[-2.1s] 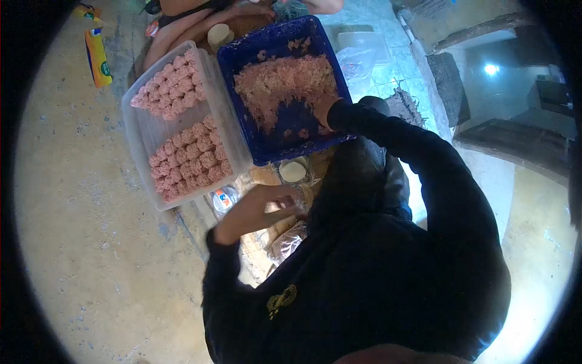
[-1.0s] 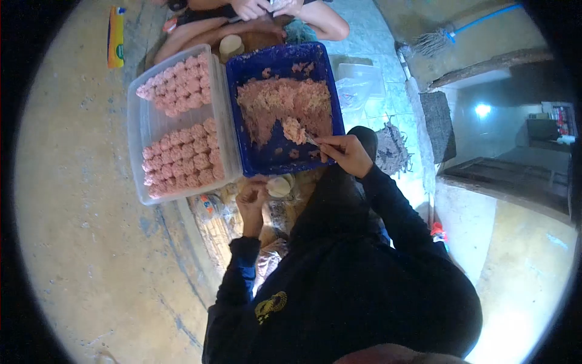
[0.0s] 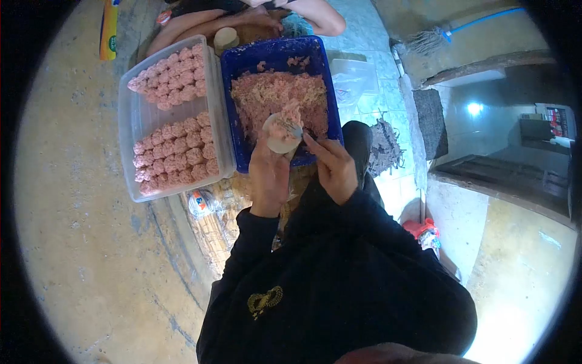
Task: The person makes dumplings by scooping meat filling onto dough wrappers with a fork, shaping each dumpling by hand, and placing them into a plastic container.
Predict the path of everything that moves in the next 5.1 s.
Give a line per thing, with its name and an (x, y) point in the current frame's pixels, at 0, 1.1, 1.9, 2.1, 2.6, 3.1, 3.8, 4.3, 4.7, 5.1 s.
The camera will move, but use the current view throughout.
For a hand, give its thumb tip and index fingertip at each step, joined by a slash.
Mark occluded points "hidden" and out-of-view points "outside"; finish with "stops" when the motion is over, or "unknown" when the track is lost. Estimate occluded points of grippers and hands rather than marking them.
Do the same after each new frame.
metal fork: (296, 131) (301, 144) (317, 124) (344, 147) (309, 142) (338, 146) (319, 154) (344, 143) (374, 141) (376, 147)
dumpling wrapper with meat filling: (282, 134) (280, 138) (277, 134) (269, 138) (288, 143) (284, 145) (259, 156) (275, 158) stops
left hand: (262, 131)/(278, 120) (263, 132)/(282, 118) (271, 131)/(276, 119) (263, 134)/(268, 121) (285, 138)/(290, 124) (272, 138)/(283, 128) (249, 150)/(258, 139) (265, 150)/(276, 141) (264, 150)/(274, 141) (263, 151)/(271, 142)
right hand: (321, 156)/(309, 134) (322, 155)/(316, 148) (328, 138)/(328, 136) (355, 159)/(356, 162) (323, 156)/(324, 152) (352, 159)/(355, 163) (329, 168)/(331, 167) (335, 159)/(334, 147) (376, 150)/(371, 152) (379, 158)/(375, 161)

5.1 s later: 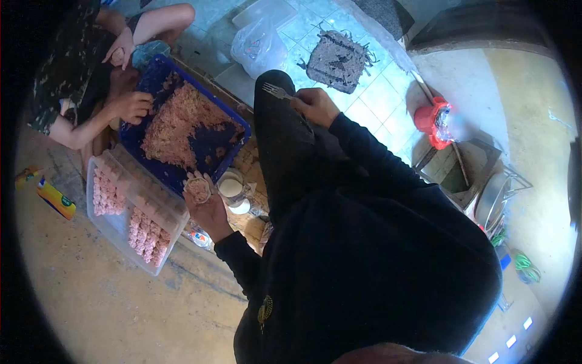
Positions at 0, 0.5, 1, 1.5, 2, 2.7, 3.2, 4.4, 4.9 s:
metal fork: (281, 94) (234, 98) (262, 72) (551, 260) (474, 156) (365, 85) hidden (196, 171) (193, 178)
dumpling wrapper with meat filling: (198, 189) (209, 192) (201, 189) (186, 167) (181, 174) (185, 176) (187, 178) (188, 186) (181, 189)
left hand: (182, 193)/(184, 180) (193, 192)/(194, 180) (189, 189)/(190, 177) (194, 161)/(193, 150) (185, 171)/(180, 159) (181, 174)/(181, 161) (184, 184)/(179, 168) (178, 192)/(180, 177) (172, 196)/(175, 180)
right hand: (292, 104)/(294, 106) (240, 107)/(244, 101) (256, 83)/(261, 78) (546, 232)/(550, 227) (468, 144)/(474, 161) (364, 91)/(370, 89) (239, 121)/(241, 116) (200, 167)/(205, 158) (195, 177)/(205, 168)

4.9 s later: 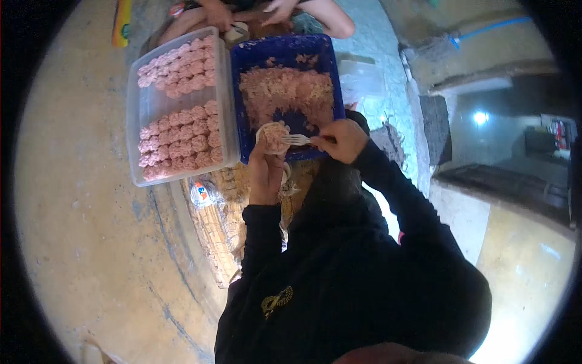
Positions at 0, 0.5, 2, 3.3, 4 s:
metal fork: (303, 140) (306, 148) (336, 148) (321, 131) hidden
dumpling wrapper with meat filling: (274, 138) (283, 152) (315, 141) (287, 134) (279, 140)
left hand: (262, 135)/(274, 126) (302, 162)/(288, 130) (344, 155)/(326, 106) (313, 139)/(303, 131) (297, 139)/(297, 134)
right hand: (311, 142)/(318, 143) (327, 149)/(330, 152) (349, 156)/(350, 156) (333, 134)/(344, 140) (217, 66)/(220, 64)

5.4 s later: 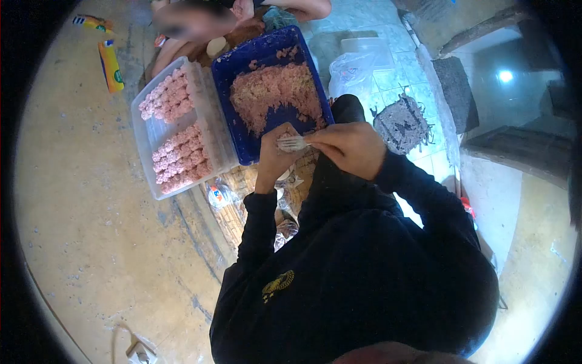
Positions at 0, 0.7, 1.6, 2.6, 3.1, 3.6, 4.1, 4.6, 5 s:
metal fork: (296, 143) (296, 132) (286, 130) (227, 125) (203, 124) (366, 152) (371, 144) (357, 147) (340, 135)
dumpling wrapper with meat filling: (287, 144) (284, 135) (268, 133) (242, 150) (232, 157) (171, 110) hidden hidden hidden
left hand: (307, 147)/(296, 141) (311, 131)/(303, 111) (288, 123)/(277, 122) (271, 137)/(267, 128) (245, 159)/(235, 140) (187, 108)/(178, 106) (187, 110)/(183, 112) (185, 113)/(182, 106) (198, 165)/(192, 148)
right hand: (320, 144)/(314, 139) (320, 134)/(314, 126) (313, 139)/(302, 130) (220, 155)/(212, 152) (217, 117)/(221, 114) (379, 156)/(376, 153) (385, 152)/(382, 148) (373, 157)/(369, 155) (356, 145)/(356, 144)

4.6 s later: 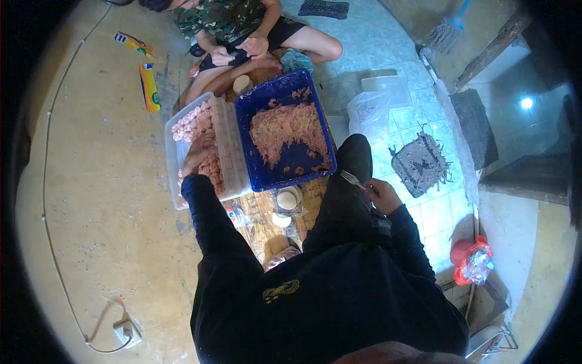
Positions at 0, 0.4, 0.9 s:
metal fork: (355, 181) (336, 169) (288, 146)
left hand: (208, 140)/(207, 134) (211, 183)/(208, 169) (212, 198)/(218, 187)
right hand: (369, 190)/(366, 188) (349, 178)/(350, 177) (295, 145)/(301, 141)

